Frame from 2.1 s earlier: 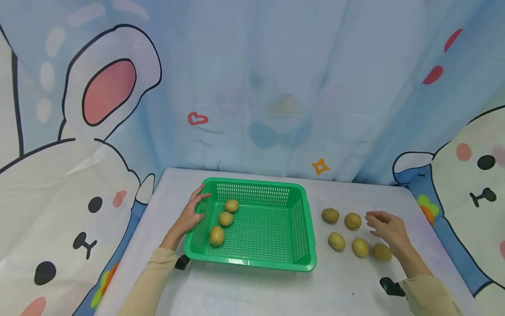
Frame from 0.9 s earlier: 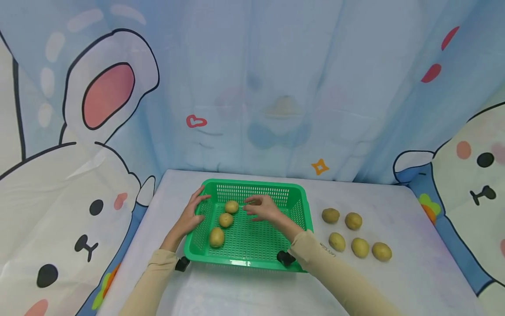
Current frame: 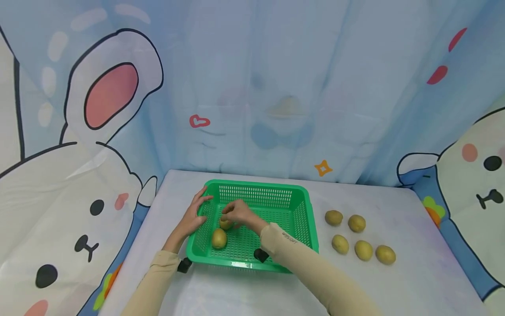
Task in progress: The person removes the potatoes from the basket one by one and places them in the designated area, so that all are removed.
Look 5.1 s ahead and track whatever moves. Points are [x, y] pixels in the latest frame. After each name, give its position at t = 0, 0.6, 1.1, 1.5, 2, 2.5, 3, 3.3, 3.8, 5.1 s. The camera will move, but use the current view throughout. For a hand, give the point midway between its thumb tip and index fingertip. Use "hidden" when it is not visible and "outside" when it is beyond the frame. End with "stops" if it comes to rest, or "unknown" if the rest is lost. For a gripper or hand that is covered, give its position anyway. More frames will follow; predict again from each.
large yellow potato: [219, 239] [219, 239] [218, 242] [225, 239] [252, 227] [298, 228] [342, 259] [347, 275] stops
right hand: [236, 215] [229, 228] [226, 232] [233, 230] [264, 220] [310, 222] [353, 249] [358, 264] [356, 268] [278, 190]

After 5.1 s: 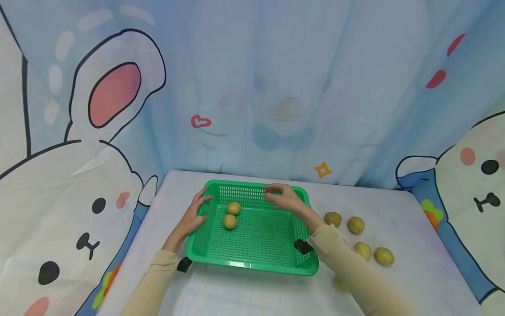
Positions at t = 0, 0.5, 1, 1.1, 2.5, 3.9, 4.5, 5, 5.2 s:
oval yellow potato: [234, 208] [234, 208] [234, 209] [233, 209] [237, 209] [362, 236] [376, 254] [379, 265] [377, 269]
right hand: [278, 191] [249, 194] [247, 200] [247, 201] [253, 204] [376, 232] [388, 250] [391, 261] [391, 264]

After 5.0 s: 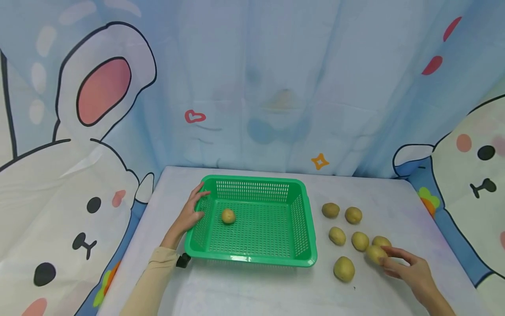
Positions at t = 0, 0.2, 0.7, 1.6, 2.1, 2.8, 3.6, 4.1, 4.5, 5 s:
small round yellow potato: [228, 216] [228, 216] [228, 216] [228, 216] [228, 216] [224, 214] [234, 205] [273, 197] [328, 211] [390, 244]
right hand: [389, 250] [389, 253] [385, 254] [317, 186] [253, 187] [238, 209] [248, 201] [286, 194] [341, 207] [399, 239]

